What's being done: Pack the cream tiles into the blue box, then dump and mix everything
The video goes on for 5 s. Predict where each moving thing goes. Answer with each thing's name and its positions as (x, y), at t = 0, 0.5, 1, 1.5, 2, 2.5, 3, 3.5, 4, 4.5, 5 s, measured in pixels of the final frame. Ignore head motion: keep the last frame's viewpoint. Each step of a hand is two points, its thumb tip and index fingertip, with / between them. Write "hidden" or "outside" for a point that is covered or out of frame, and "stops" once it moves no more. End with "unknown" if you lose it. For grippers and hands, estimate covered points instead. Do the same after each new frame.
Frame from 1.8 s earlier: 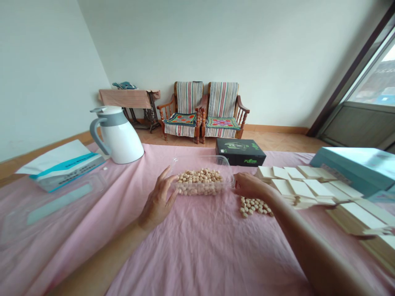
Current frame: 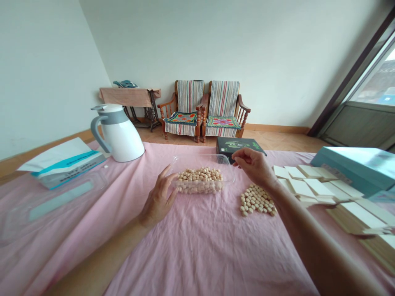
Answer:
pile of small wooden beads: (257, 201) (257, 201) (262, 207) (256, 203) (252, 203) (252, 208) (257, 210) stops
left hand: (175, 189)/(178, 177) (179, 194)/(169, 173) (240, 233)/(243, 210) (243, 223)/(251, 208) (241, 221)/(242, 221) (240, 218)/(243, 221) (237, 218)/(239, 224) (217, 179)/(220, 176) (233, 208)/(233, 212) (232, 200)/(240, 196) (236, 204)/(238, 206)
right hand: (235, 159)/(233, 159) (257, 195)/(252, 196) (248, 204)/(250, 189) (246, 197)/(244, 189) (246, 195)/(247, 186) (251, 196)/(244, 187) (258, 192)/(251, 195) stops

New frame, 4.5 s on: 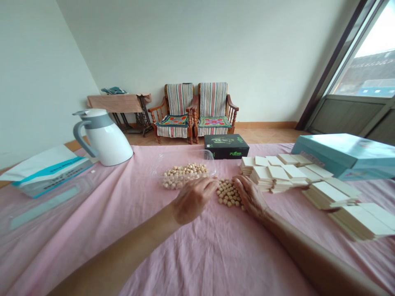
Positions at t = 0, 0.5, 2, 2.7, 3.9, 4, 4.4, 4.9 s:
left hand: (211, 189)/(219, 185) (218, 193)/(220, 195) (202, 199)/(212, 200) (216, 197)/(221, 198) (220, 185)/(222, 183) (219, 186)/(221, 186) (209, 193)/(214, 195) (183, 160)/(184, 158)

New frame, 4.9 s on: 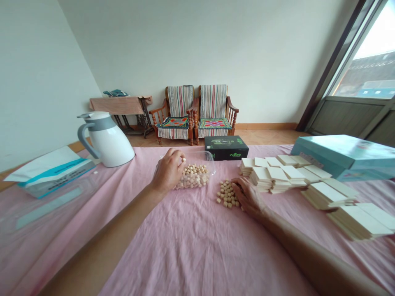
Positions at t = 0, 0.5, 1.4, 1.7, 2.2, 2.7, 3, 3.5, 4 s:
left hand: (183, 162)/(185, 160) (222, 208)/(222, 205) (219, 199)/(221, 197) (217, 184)/(219, 183) (221, 196)/(224, 196) (220, 198)/(222, 199) (202, 169)/(205, 162) (228, 212)/(227, 207) (200, 167)/(203, 163)

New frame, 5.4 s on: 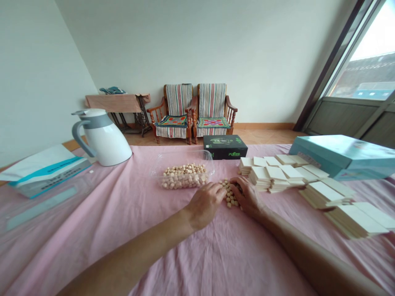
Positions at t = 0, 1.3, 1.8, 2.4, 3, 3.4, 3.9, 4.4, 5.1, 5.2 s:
left hand: (221, 198)/(226, 199) (225, 203)/(227, 204) (200, 166)/(204, 161) (222, 187)/(226, 188) (209, 181)/(214, 182) (200, 201)/(203, 204) (197, 211)/(200, 215) (196, 211)/(199, 216) (217, 201)/(223, 200) (218, 201)/(222, 201)
right hand: (232, 185)/(229, 185) (232, 185)/(230, 185) (232, 185)/(230, 185) (233, 184)/(230, 185) (232, 185)/(230, 186) (234, 185)/(228, 185) (239, 174)/(237, 179) (239, 182)/(233, 180) stops

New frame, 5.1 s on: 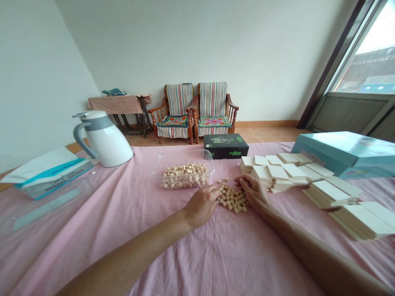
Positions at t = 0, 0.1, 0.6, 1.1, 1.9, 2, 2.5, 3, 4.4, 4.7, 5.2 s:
left hand: (218, 201)/(223, 201) (218, 201)/(222, 202) (193, 165)/(197, 159) (219, 204)/(223, 204) (220, 191)/(229, 187) (220, 188)/(228, 183) (218, 189)/(221, 189) (218, 195)/(226, 194) (220, 200)/(223, 202) (201, 169)/(206, 165) (221, 205)/(224, 204)

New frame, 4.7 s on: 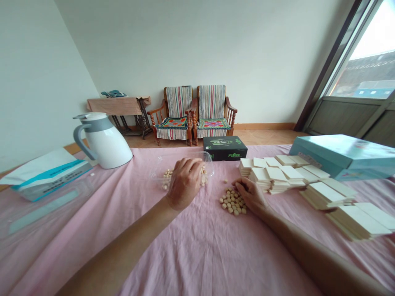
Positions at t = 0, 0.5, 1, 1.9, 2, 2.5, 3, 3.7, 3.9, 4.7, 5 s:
left hand: (202, 170)/(207, 166) (221, 206)/(224, 205) (202, 168)/(206, 164) (222, 204)/(228, 204) (221, 196)/(227, 195) (225, 203)/(230, 202) (220, 191)/(224, 191) (222, 200)/(230, 197) (221, 199)/(223, 201) (187, 164)/(191, 156) (159, 182)/(160, 171)
right hand: (237, 184)/(233, 185) (237, 184)/(233, 186) (237, 184)/(234, 186) (236, 184)/(233, 186) (237, 185)/(234, 186) (237, 185)/(234, 186) (237, 185)/(233, 186) (237, 185)/(233, 187) (237, 185)/(233, 186) (236, 185)/(232, 185) (228, 182)/(223, 180)

